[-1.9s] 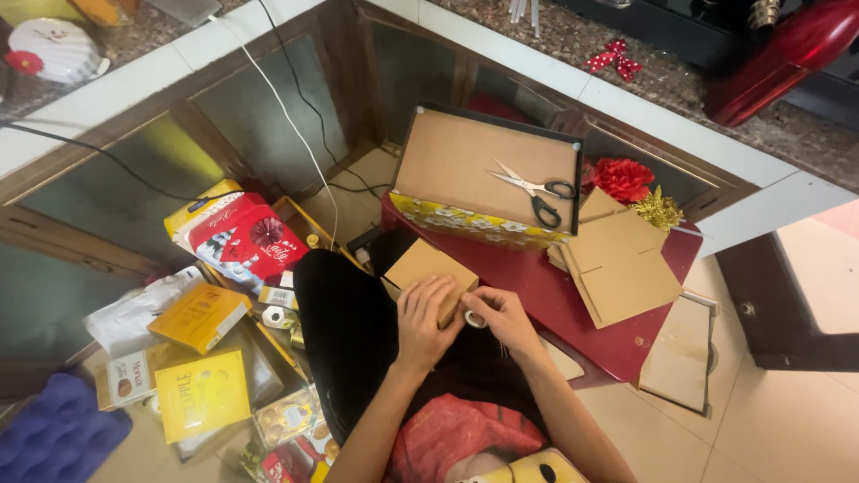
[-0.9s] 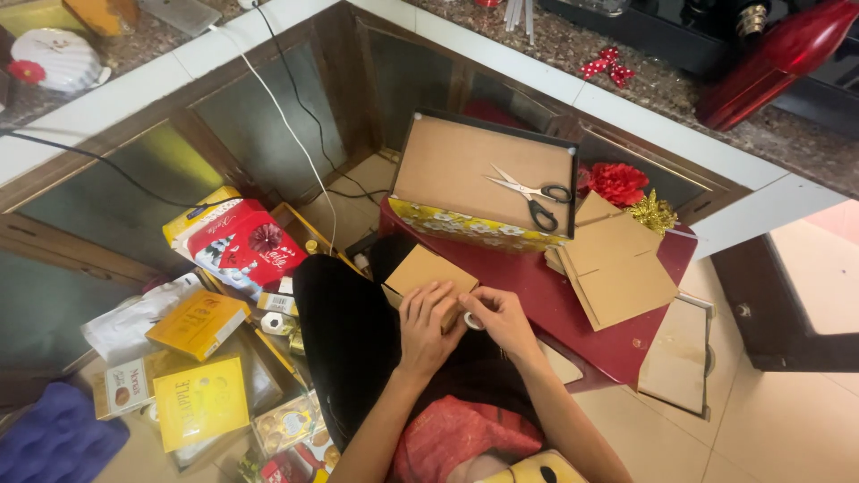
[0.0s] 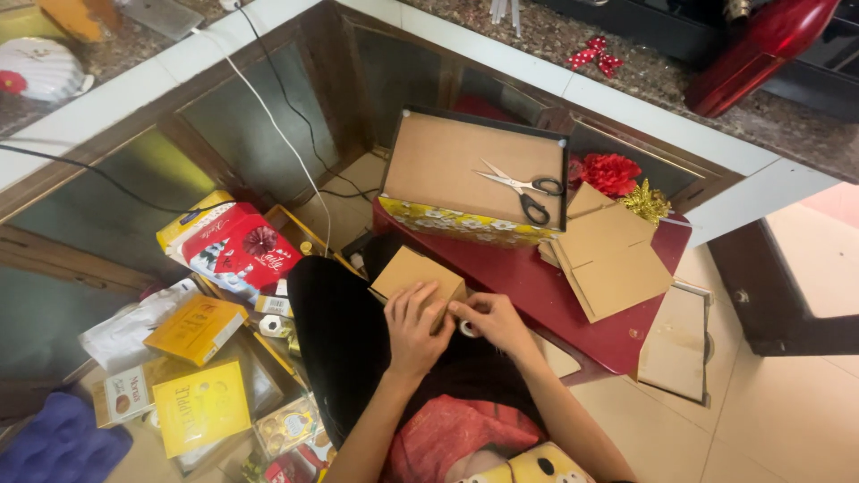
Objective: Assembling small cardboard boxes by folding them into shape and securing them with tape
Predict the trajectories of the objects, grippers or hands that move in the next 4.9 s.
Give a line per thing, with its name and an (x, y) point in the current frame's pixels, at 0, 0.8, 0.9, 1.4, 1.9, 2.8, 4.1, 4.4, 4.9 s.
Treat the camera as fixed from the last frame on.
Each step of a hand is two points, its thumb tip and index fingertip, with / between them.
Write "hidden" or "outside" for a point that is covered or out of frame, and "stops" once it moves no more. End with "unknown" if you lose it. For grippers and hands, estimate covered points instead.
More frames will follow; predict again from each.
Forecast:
small brown cardboard box: (419, 286) (415, 293) (429, 300) (452, 312) (456, 320) (455, 321) (442, 318) (441, 316) (446, 308)
small roll of clear tape: (470, 327) (476, 304) (482, 308) (463, 300) (463, 305) (501, 305) (483, 312) stops
left hand: (451, 307)/(446, 299) (439, 343)/(441, 295) (458, 347)/(448, 299) (474, 344)/(431, 306) (455, 326)/(453, 290) (454, 327)/(454, 289) (443, 353)/(429, 314) (448, 343)/(415, 310) (436, 335)/(416, 299)
right hand: (452, 309)/(461, 316) (444, 307)/(459, 298) (447, 312)/(465, 296) (462, 296)/(458, 290) (458, 306)/(450, 292) (501, 306)/(496, 301) (484, 316)/(477, 306) stops

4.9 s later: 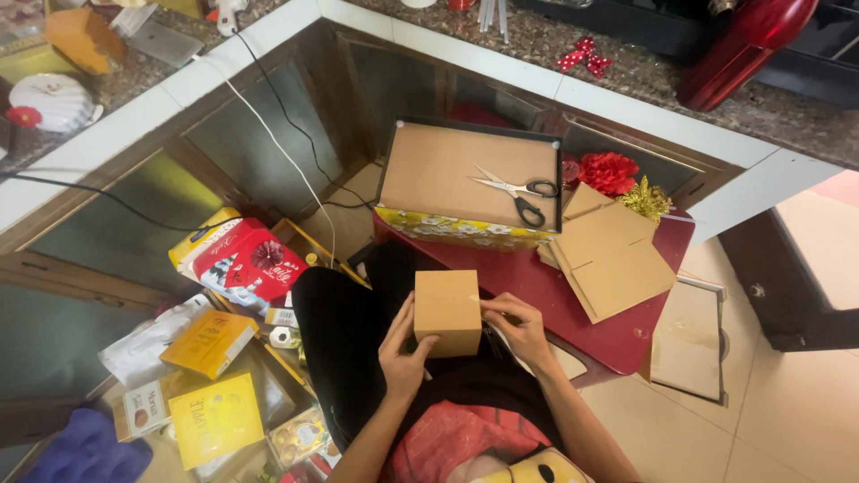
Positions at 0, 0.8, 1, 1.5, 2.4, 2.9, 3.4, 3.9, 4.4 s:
small brown cardboard box: (447, 313) (445, 321) (436, 320) (433, 319) (453, 332) (439, 326) (440, 322) (434, 320) (439, 316)
small roll of clear tape: (489, 319) (462, 312) (454, 310) (434, 304) (432, 283) (419, 286) (427, 285) stops
left hand: (438, 340)/(417, 305) (399, 298)/(405, 288) (410, 295)/(411, 289) (406, 297)/(407, 285) (393, 301)/(390, 285) (452, 358)/(430, 304) (435, 320)/(429, 313) (403, 324)/(397, 291) (452, 330)/(437, 296)
right hand: (486, 317)/(480, 305) (441, 309)/(443, 305) (424, 306)/(430, 303) (423, 308)/(419, 292) (481, 313)/(479, 304) (461, 305)/(452, 266) (459, 314)/(451, 269) (435, 324)/(427, 290) (454, 308)/(444, 275)

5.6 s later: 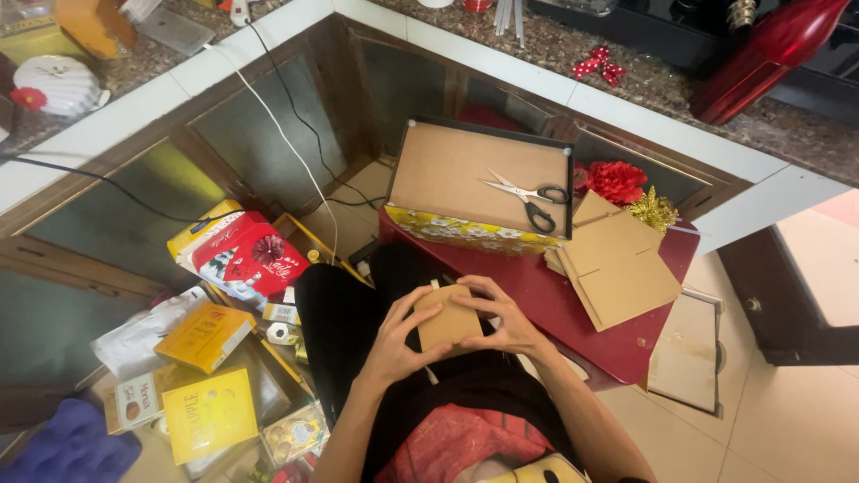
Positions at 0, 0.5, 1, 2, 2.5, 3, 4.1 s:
small brown cardboard box: (447, 322) (448, 321) (447, 329) (437, 307) (440, 309) (438, 309) (407, 281)
small roll of clear tape: (435, 284) (436, 283) (438, 283) (423, 255) (425, 258) (425, 260) (469, 308)
left hand: (454, 349)/(443, 307) (451, 342)/(442, 305) (465, 332)/(430, 293) (438, 313)/(412, 272) (440, 314)/(415, 274) (442, 314)/(411, 270) (425, 304)/(393, 279)
right hand: (459, 348)/(452, 299) (459, 344)/(453, 299) (459, 364)/(455, 315) (449, 303)/(449, 251) (456, 299)/(451, 255) (454, 312)/(453, 257) (466, 316)/(465, 294)

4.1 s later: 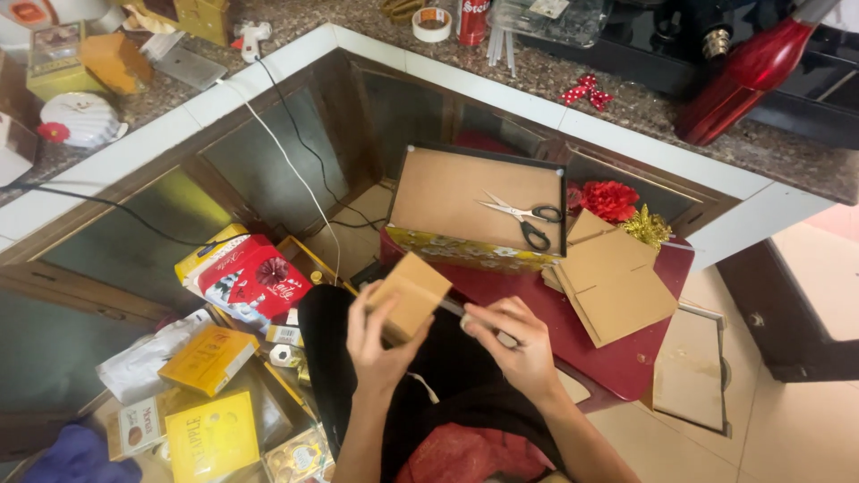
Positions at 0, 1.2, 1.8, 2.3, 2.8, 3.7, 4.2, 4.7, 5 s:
small brown cardboard box: (409, 297) (427, 305) (444, 312) (447, 327) (450, 333) (450, 333) (462, 338) (474, 348) (467, 345)
small roll of clear tape: (470, 322) (487, 339) (479, 345) hidden hidden (497, 329) (496, 320) (494, 327) (492, 331)
left hand: (428, 318)/(396, 294) (437, 314)/(408, 295) (428, 307)/(416, 297) (429, 328)/(413, 335) (475, 361)/(449, 276) (473, 371)/(451, 295) (478, 376)/(435, 305) (518, 389)/(490, 286) (511, 373)/(490, 308)
right hand: (467, 330)/(466, 308) (468, 329)/(465, 319) (466, 337)/(457, 322) (454, 313)/(457, 313) (456, 318)/(445, 314) (498, 331)/(486, 325) (496, 319)/(486, 316) (498, 336)/(487, 331) (500, 334)/(488, 331)

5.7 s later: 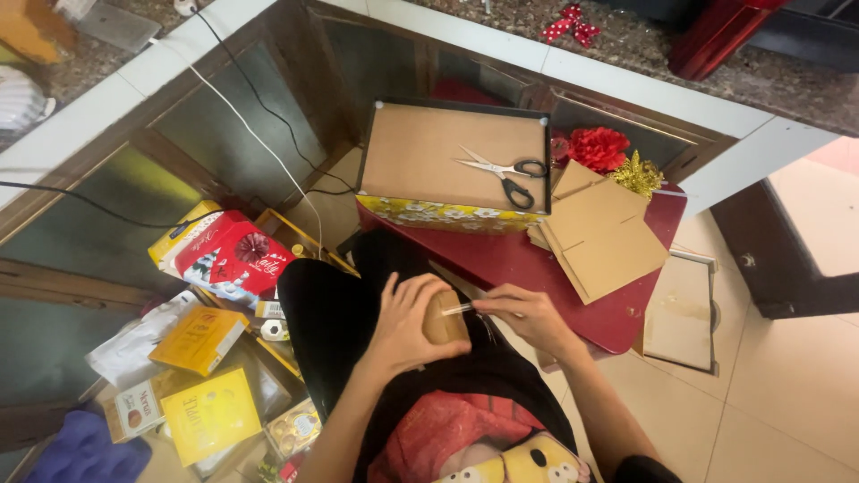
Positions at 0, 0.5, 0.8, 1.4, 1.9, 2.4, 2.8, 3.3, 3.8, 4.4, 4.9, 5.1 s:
small brown cardboard box: (440, 319) (454, 314) (460, 317) (444, 320) (451, 311) (443, 314) (437, 311) (428, 312) (438, 307) (431, 308) stops
small roll of clear tape: (482, 306) (471, 295) (475, 301) (481, 312) (454, 298) (426, 294) (470, 295) (446, 302) hidden hidden hidden (462, 300)
left hand: (468, 349)/(449, 288) (460, 349)/(431, 292) (486, 349)/(444, 253) (461, 357)/(433, 285) (454, 347)/(422, 281) (457, 334)/(417, 235) (448, 348)/(429, 267) (427, 346)/(405, 280) (435, 334)/(407, 275) (442, 344)/(410, 264) (442, 343)/(415, 272) (445, 342)/(413, 275)
right hand: (487, 310)/(475, 308) (474, 294)/(463, 294) (457, 301)/(445, 304) (474, 312)/(463, 311) (461, 304)/(449, 287) (427, 295)/(415, 288) (468, 298)/(460, 296) (454, 308)/(443, 301) (446, 289)/(433, 291) (444, 295)/(436, 296) (459, 301)/(451, 298) (460, 299)/(451, 294)

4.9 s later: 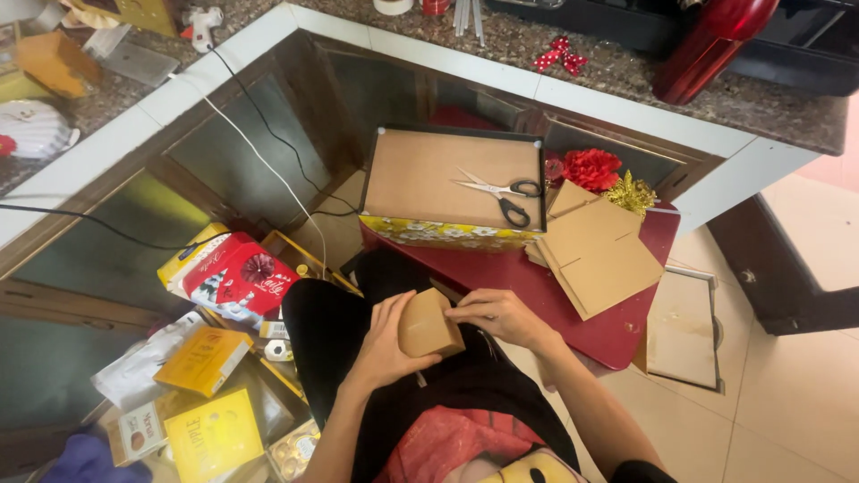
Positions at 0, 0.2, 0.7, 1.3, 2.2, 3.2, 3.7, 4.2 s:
small brown cardboard box: (428, 325) (430, 326) (446, 319) (435, 303) (439, 310) (434, 307) (435, 302) (444, 307)
small roll of clear tape: hidden (461, 318) (456, 303) (442, 298) (441, 308) (433, 304) (436, 309) (442, 316)
black-handled scissors: (501, 193) (501, 193) (501, 193) (501, 193) (498, 195) (483, 287) (494, 284) (534, 291)
left hand: (442, 361)/(415, 292) (445, 361)/(413, 294) (458, 350)/(420, 287) (426, 313)/(421, 296) (456, 338)/(438, 318) (450, 333)/(434, 314) (451, 329)/(438, 317) (460, 335)/(444, 324)
right hand: (458, 319)/(450, 317) (459, 317)/(450, 312) (463, 303)/(450, 295) (446, 320)/(452, 291) (512, 213)/(513, 181) (513, 297)/(494, 268) (516, 303)/(502, 275) (543, 303)/(539, 287)

